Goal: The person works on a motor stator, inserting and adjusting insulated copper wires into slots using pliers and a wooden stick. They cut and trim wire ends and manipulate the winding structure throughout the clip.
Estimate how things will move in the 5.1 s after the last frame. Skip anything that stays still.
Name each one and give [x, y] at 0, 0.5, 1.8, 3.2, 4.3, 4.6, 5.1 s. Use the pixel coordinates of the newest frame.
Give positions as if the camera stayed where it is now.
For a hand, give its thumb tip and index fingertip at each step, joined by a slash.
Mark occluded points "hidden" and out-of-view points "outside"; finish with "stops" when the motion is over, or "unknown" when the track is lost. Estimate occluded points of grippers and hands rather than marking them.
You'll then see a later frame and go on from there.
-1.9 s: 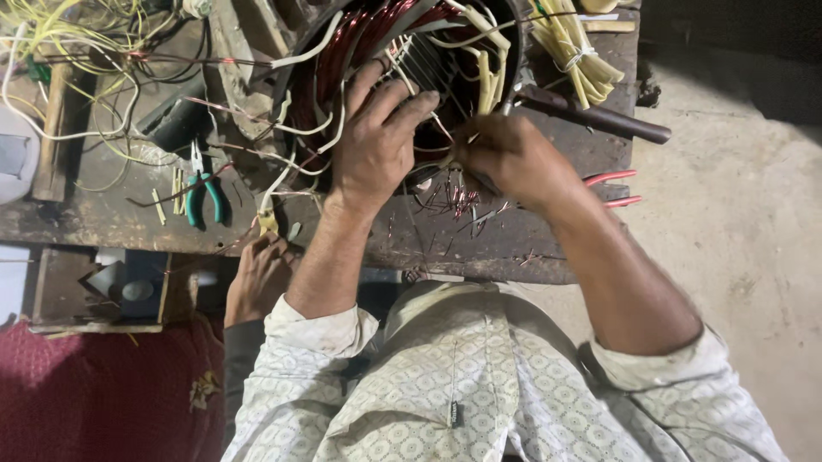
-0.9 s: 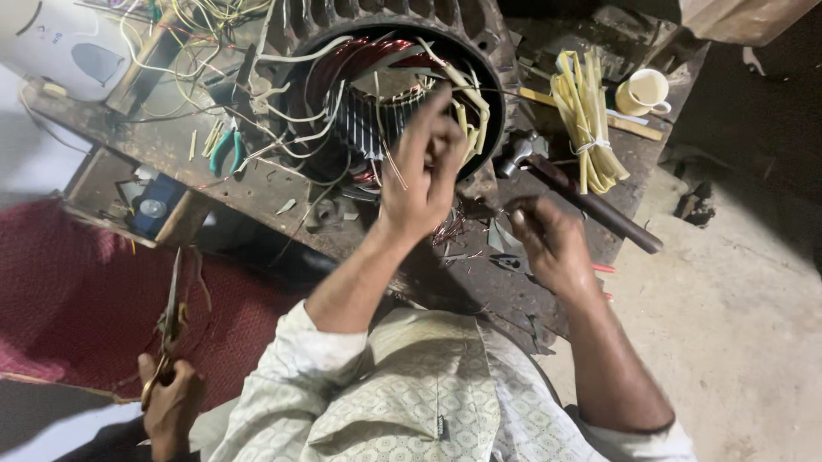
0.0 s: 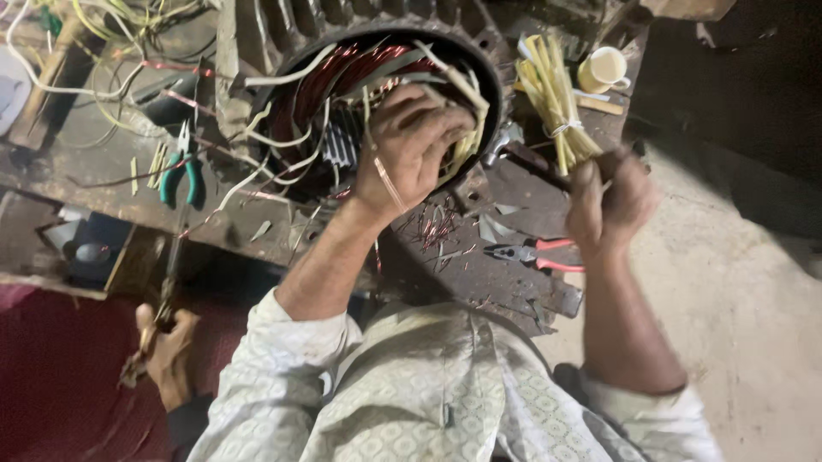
small dark scraper blade: hidden hidden hidden hidden [564, 205] [556, 207] [544, 210]
left hand: [462, 123]/[465, 121] [451, 124]/[464, 115] [468, 127]/[468, 120] [464, 131]/[470, 118] [477, 143]/[472, 129] [474, 131]/[474, 123] [468, 137]/[468, 129]
right hand: [570, 161]/[568, 173] [495, 166]/[524, 174] [507, 164]/[528, 162] [491, 174]/[524, 153] [580, 205]/[565, 209] [507, 183]/[510, 161] [532, 214]/[531, 195]

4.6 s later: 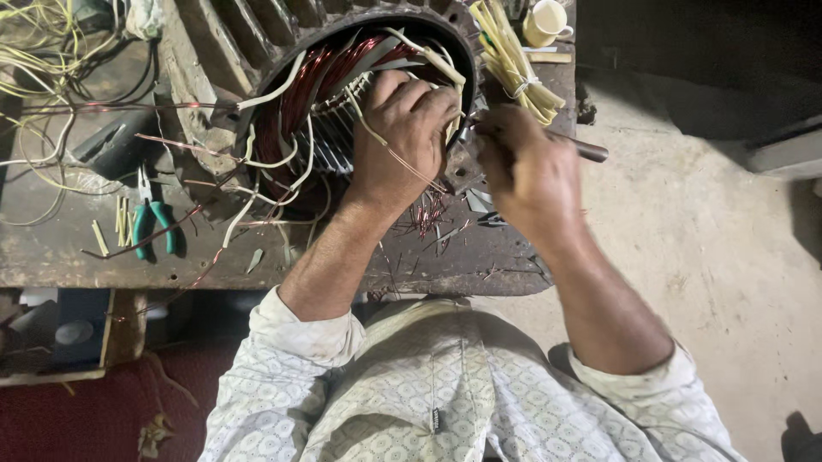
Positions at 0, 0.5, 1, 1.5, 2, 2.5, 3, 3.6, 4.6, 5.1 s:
small dark scraper blade: [542, 160] [531, 166] hidden hidden hidden hidden [444, 157] [485, 166] [479, 136] [491, 135]
sleeved copper lead wire: [460, 118] [461, 123] [451, 133] [441, 139] [440, 144] [433, 141] [427, 137] [425, 137] hidden hidden
left hand: [453, 104]/[450, 96] [447, 112]/[445, 104] [442, 116]/[444, 115] [432, 120]/[438, 119] [429, 121]/[434, 122] [429, 127]/[433, 128] [432, 127]/[429, 123] [424, 123]/[424, 117] [436, 100]/[438, 95] [448, 96]/[450, 90]
right hand: [494, 148]/[491, 126] [521, 172]/[515, 155] [509, 175]/[499, 171] [468, 177]/[455, 173] [464, 172]/[455, 174] [441, 167]/[432, 169] [458, 149]/[444, 154] [491, 180]/[479, 165] [472, 139]/[490, 123] [482, 135]/[492, 130]

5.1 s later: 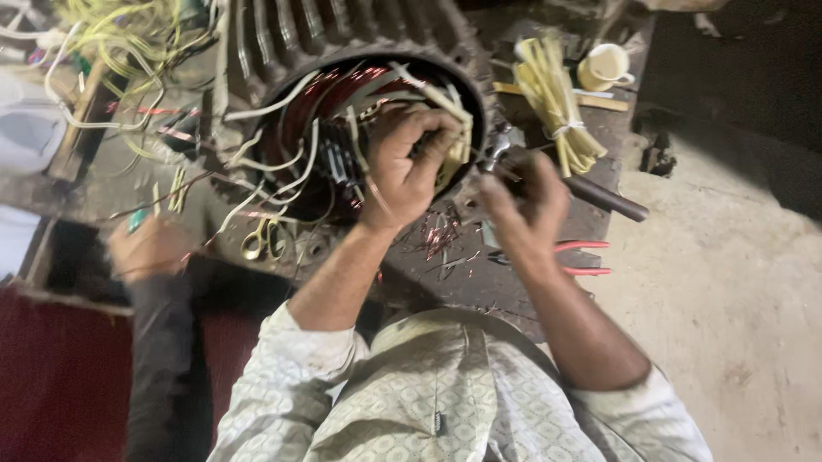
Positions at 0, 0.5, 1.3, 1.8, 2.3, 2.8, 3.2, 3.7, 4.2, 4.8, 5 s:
small dark scraper blade: [498, 176] hidden hidden hidden [590, 73] [562, 72] [516, 108] [466, 148] hidden hidden hidden
left hand: [454, 133]/[457, 128] [444, 105]/[452, 100] [465, 95]/[466, 98] [471, 103]/[468, 98] [472, 105]/[471, 101] [472, 106]/[465, 102] [475, 108]/[469, 103] [439, 133]/[454, 119] [442, 135]/[451, 130] [452, 137]/[456, 129] [458, 144]/[458, 138]
right hand: [489, 175]/[502, 171] [552, 143]/[556, 140] [543, 89]/[533, 75] [579, 99]/[568, 76] [581, 88]/[557, 43] [580, 104]/[559, 72] [620, 90]/[626, 62] [468, 123]/[460, 133] [461, 153]/[462, 159] [467, 155]/[491, 149] [498, 194]/[520, 200]

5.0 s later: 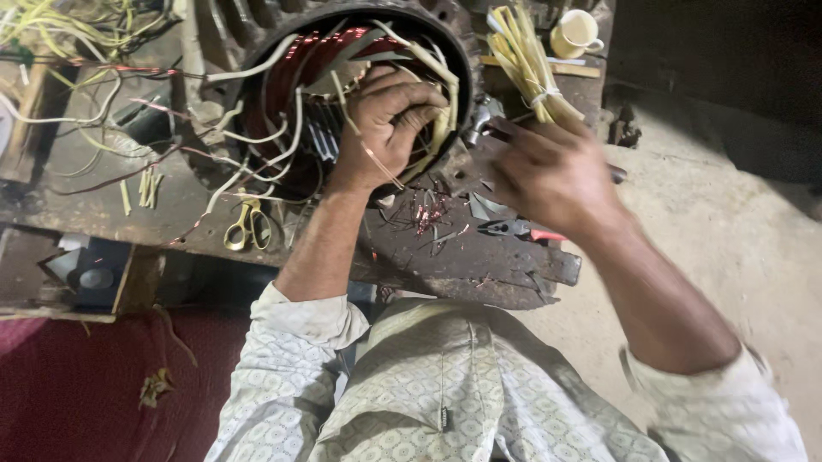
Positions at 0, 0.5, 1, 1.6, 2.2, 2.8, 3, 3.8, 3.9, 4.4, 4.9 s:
small dark scraper blade: hidden hidden [453, 156] [445, 159] [437, 162] hidden hidden [447, 183] [443, 166] hidden hidden
sleeved copper lead wire: [446, 112] [446, 126] [443, 129] [448, 139] [421, 146] [426, 142] [440, 144] [442, 134] [440, 139] [431, 134] [425, 135]
left hand: [444, 110]/[443, 103] [436, 115]/[438, 113] [439, 119]/[438, 117] [439, 121]/[438, 117] [420, 134]/[421, 136] [420, 133]/[421, 128] [432, 133]/[427, 127] [429, 125]/[428, 122] [428, 130]/[428, 125] stops
right hand: [486, 159]/[508, 164] [469, 159]/[477, 156] [460, 147]/[448, 163] [469, 176]/[484, 171] [445, 152]/[433, 150] [441, 163]/[437, 142] [482, 178]/[478, 166] [453, 194]/[447, 186] [446, 174]/[436, 171] [513, 170]/[508, 184] [506, 171]/[504, 182]

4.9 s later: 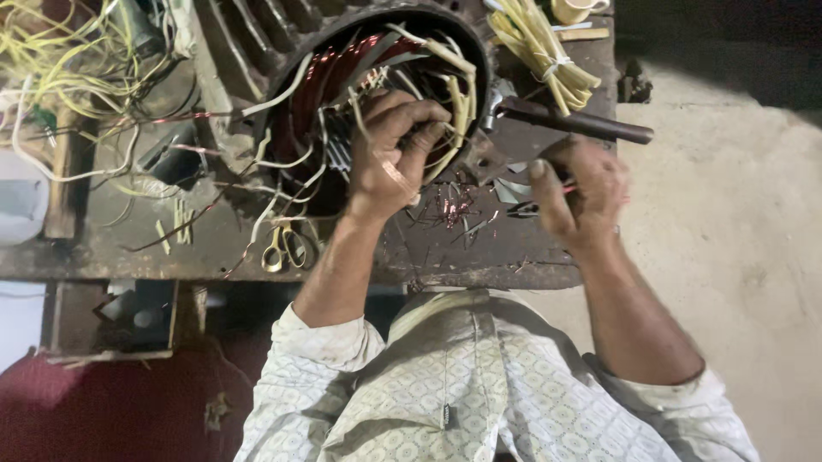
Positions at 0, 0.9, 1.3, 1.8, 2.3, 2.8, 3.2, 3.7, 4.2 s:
small dark scraper blade: hidden hidden hidden hidden [476, 166] [496, 190] [513, 204] [508, 188] hidden
sleeved copper lead wire: [451, 127] [469, 118] [464, 122] [474, 124] [410, 134] [327, 112] [411, 24] stops
left hand: [446, 118]/[446, 115] [455, 113]/[455, 105] [454, 118]/[452, 110] [451, 120]/[448, 114] [416, 126]/[405, 118] [349, 98]/[373, 92] [409, 21]/[410, 12] [374, 169]/[334, 163] [349, 18]/[337, 37]
right hand: [538, 149]/[536, 161] [482, 124]/[470, 147] [529, 142]/[525, 119] [518, 149]/[514, 127] [481, 174]/[475, 172] [495, 203]/[490, 199] [520, 204]/[515, 203] [530, 196]/[520, 186] [411, 53]/outside

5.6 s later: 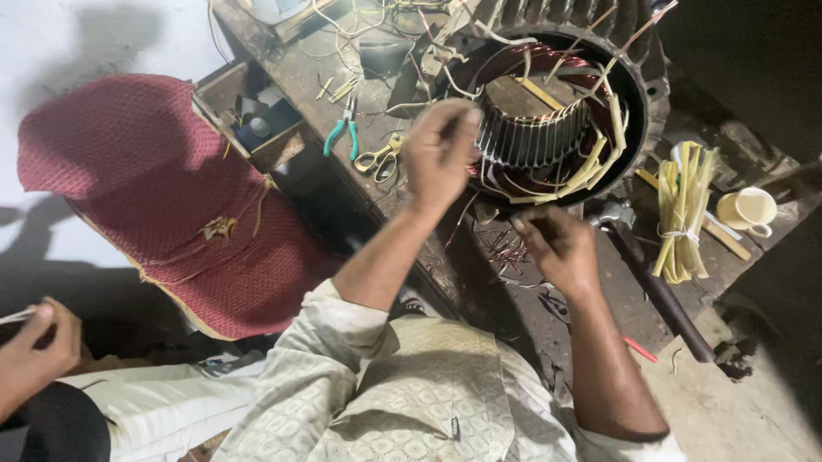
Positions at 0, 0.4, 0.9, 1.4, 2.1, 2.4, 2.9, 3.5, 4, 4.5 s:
brass-handled scissors: [385, 155] [385, 155] [385, 155] [385, 155] [385, 155] [385, 155] [385, 155] [385, 155] [385, 155] [378, 184]
small dark scraper blade: [520, 216] [513, 245] [522, 255] [533, 267] [536, 319] hidden hidden hidden hidden hidden
left hand: [478, 109]/[480, 101] [451, 64]/[448, 60] [469, 104]/[471, 102] [437, 84]/[423, 80] [443, 153]/[416, 149] [433, 142]/[427, 150] [491, 202]/[487, 178] [520, 244]/[530, 215] [396, 133]/[386, 116] [405, 162]/[402, 156]
right hand: [518, 225]/[520, 221] [510, 254]/[513, 253] [514, 262]/[515, 260] [526, 274]/[527, 275] [528, 322]/[536, 322] [541, 340]/[553, 348] [586, 340]/[573, 309] [517, 322]/[573, 283] [524, 352]/[537, 340] [522, 377]/[533, 365]

